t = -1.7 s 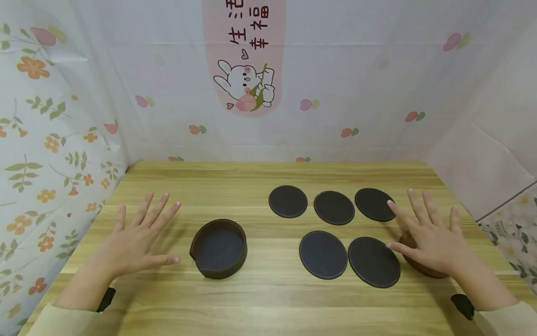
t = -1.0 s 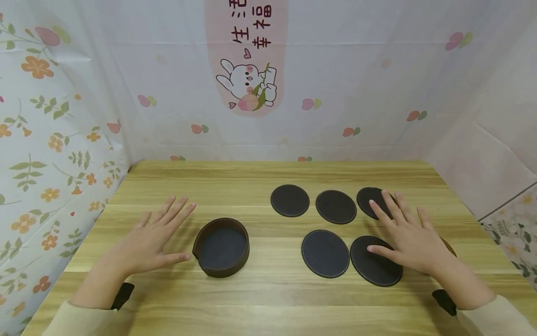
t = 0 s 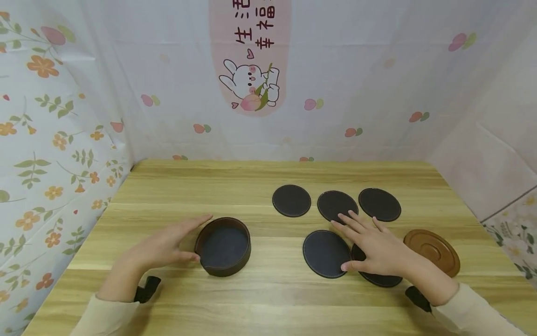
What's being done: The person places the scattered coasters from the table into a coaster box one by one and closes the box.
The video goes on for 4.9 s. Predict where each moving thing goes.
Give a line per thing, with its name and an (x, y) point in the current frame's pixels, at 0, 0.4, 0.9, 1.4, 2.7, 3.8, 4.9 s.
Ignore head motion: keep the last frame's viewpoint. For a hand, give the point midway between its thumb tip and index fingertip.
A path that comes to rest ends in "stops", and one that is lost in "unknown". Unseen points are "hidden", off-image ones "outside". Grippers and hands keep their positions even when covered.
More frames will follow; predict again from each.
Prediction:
round black coaster: (326, 254) (326, 254) (326, 253) (325, 253) (316, 249) (263, 243) (223, 242)
right hand: (338, 245) (332, 254) (330, 260) (327, 259) (320, 253) (265, 248) (226, 245)

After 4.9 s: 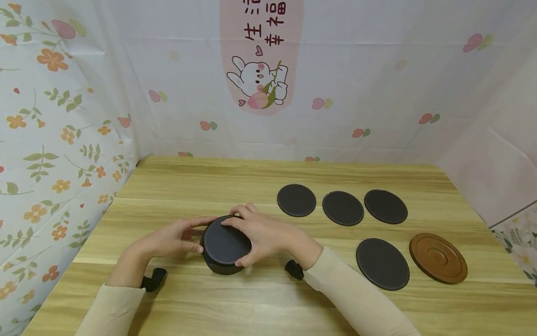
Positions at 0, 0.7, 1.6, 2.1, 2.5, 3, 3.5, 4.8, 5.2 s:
right hand: (231, 243) (227, 244) (263, 220) (282, 205) (288, 203) (292, 206) (294, 205) (294, 209) (292, 214)

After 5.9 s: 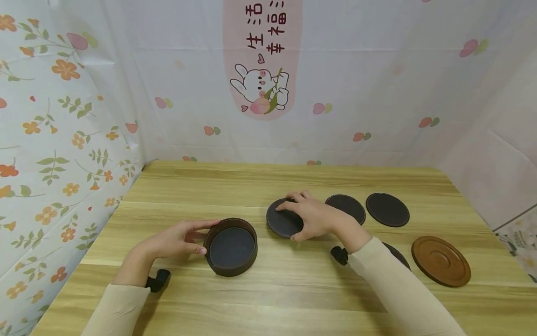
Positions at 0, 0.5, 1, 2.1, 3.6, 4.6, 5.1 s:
round black coaster: (287, 217) (276, 222) (265, 227) (232, 241) (231, 247) stops
right hand: (286, 224) (276, 229) (264, 235) (233, 250) (245, 244) (286, 230) (316, 224)

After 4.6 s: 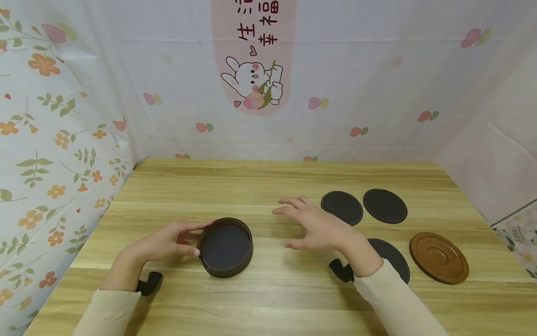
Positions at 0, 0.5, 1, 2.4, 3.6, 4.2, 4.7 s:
round black coaster: (385, 261) (385, 261) (385, 261) (381, 265) (379, 265) (369, 261) (350, 255)
right hand: (281, 230) (311, 223) (343, 228) (378, 265) (376, 269) (365, 264) (348, 257)

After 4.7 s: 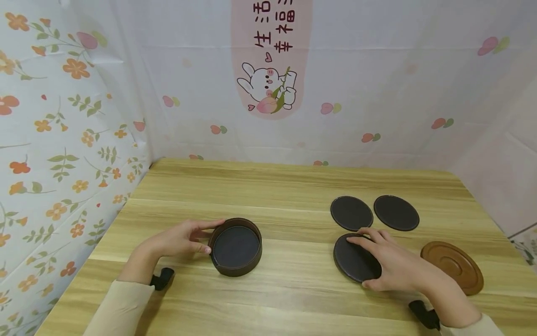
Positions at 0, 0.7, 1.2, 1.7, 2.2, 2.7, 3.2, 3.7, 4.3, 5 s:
round black coaster: (360, 259) (333, 252) (315, 247) (292, 243) (269, 240) (246, 242) (234, 244) (230, 244) (235, 247) (235, 247)
right hand: (358, 262) (332, 257) (313, 252) (292, 249) (268, 245) (246, 248) (234, 251) (230, 251) (239, 244) (270, 234)

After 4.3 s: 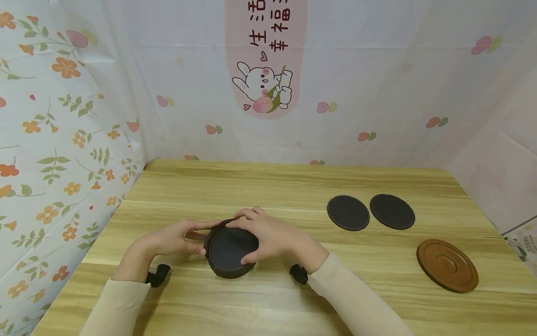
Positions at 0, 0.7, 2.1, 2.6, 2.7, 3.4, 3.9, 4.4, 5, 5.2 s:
round black coaster: (348, 213) (348, 213) (348, 213) (349, 213) (348, 213) (347, 212) (347, 215) (343, 217) (332, 222) (327, 224)
right hand: (236, 245) (267, 234) (333, 211) (342, 215) (343, 215) (344, 216) (345, 217) (341, 221) (331, 226) (327, 228)

